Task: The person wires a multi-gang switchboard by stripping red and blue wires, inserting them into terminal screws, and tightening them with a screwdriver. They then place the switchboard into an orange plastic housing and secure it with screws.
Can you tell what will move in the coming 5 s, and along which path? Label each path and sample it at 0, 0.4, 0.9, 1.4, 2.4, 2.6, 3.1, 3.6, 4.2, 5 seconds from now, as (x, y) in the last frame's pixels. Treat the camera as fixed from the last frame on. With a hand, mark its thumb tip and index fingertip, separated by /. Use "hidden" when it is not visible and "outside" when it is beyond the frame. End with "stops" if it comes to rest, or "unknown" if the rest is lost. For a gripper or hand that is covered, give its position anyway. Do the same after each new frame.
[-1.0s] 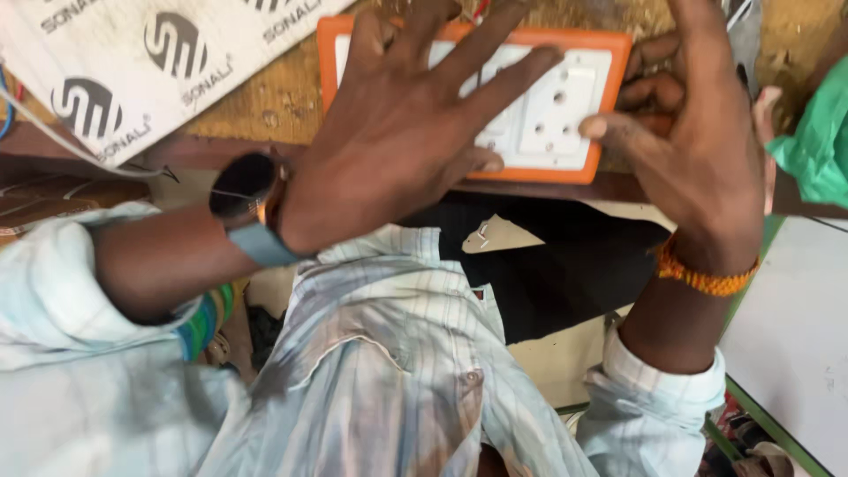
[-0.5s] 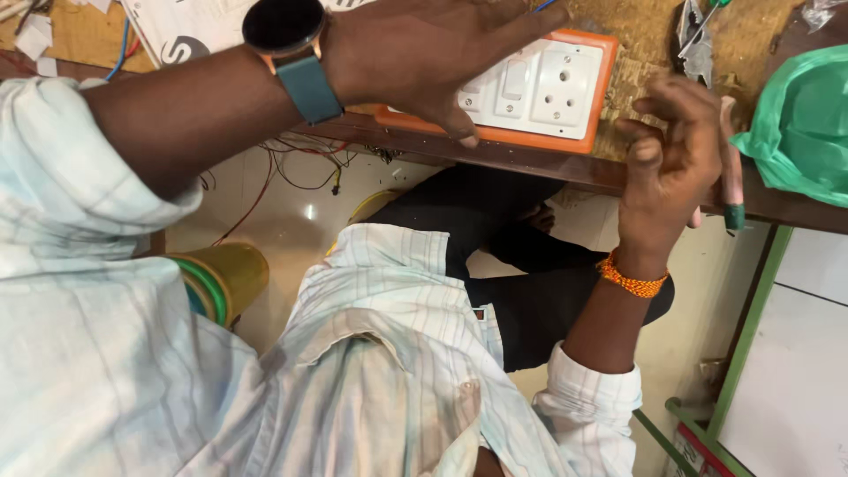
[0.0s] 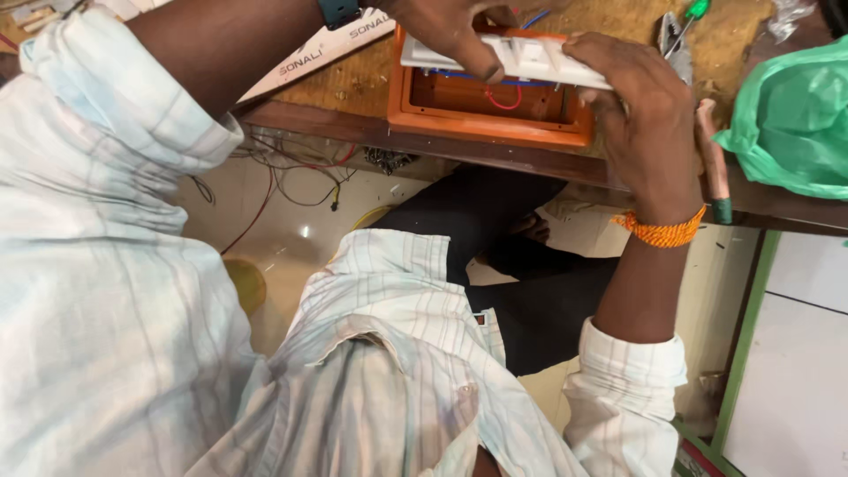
white switchboard plate: (506, 61) (512, 51) (515, 47) (488, 75) (495, 66) (505, 65) (501, 65) (507, 62) (505, 80) (505, 80)
orange plastic housing: (493, 95) (493, 95) (493, 95) (481, 82) (492, 54) (507, 49) (498, 56) (501, 61) (503, 86) (503, 86)
small clear screw packet: hidden hidden hidden hidden hidden outside outside outside outside (481, 18)
left hand: (486, 89)/(508, 33) (485, 80)/(518, 20) (483, 128)/(465, 88) (415, 91)/(424, 40) (417, 79)/(414, 15) (431, 66)/(434, 1) (412, 76)/outside (425, 79)/(428, 2) outside outside
right hand: (576, 90)/(576, 41) (595, 77)/(583, 45) (585, 78)/(578, 45) (542, 111)/(542, 72) (554, 97)/(555, 52) (562, 98)/(573, 52) (566, 78)/(567, 43) outside outside (474, 7)/outside

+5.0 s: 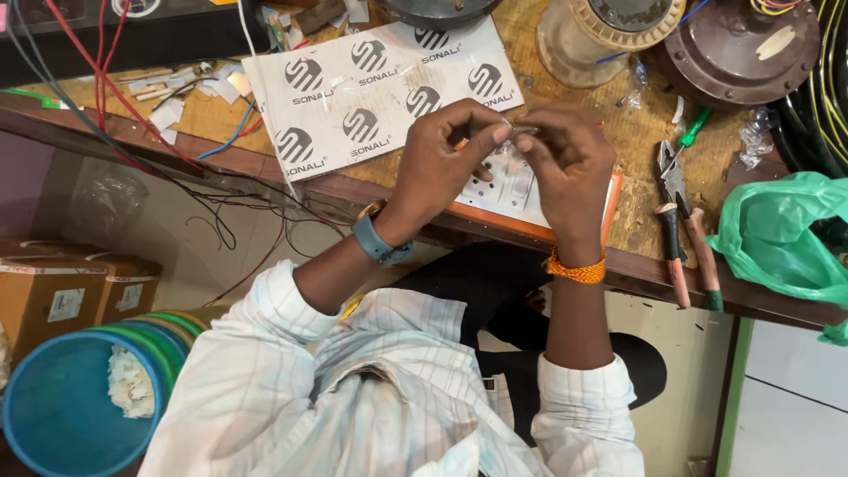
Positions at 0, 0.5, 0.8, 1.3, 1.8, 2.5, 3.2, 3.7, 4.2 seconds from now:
small clear screw packet: (513, 136) (520, 125) (510, 105) (584, 69) (630, 88) (638, 108) (644, 91) (647, 90) (655, 88)
small metal screws: hidden hidden hidden hidden hidden hidden (653, 149) (649, 153) (645, 126)
left hand: (505, 129)/(507, 129) (492, 105)/(494, 114) (503, 84)/(495, 84) (587, 36)/(580, 60) (654, 76)/(629, 88) (684, 96)/(672, 87) (670, 105)/(657, 100) (654, 110)/(652, 99) (663, 107)/(651, 103)
right hand: (517, 137)/(525, 120) (552, 132)/(547, 124) (529, 103)/(536, 55) (606, 93)/(619, 61) (662, 112)/(652, 103) (695, 117)/(675, 98) (680, 127)/(660, 105) (666, 134)/(659, 112) (648, 134)/(644, 118)

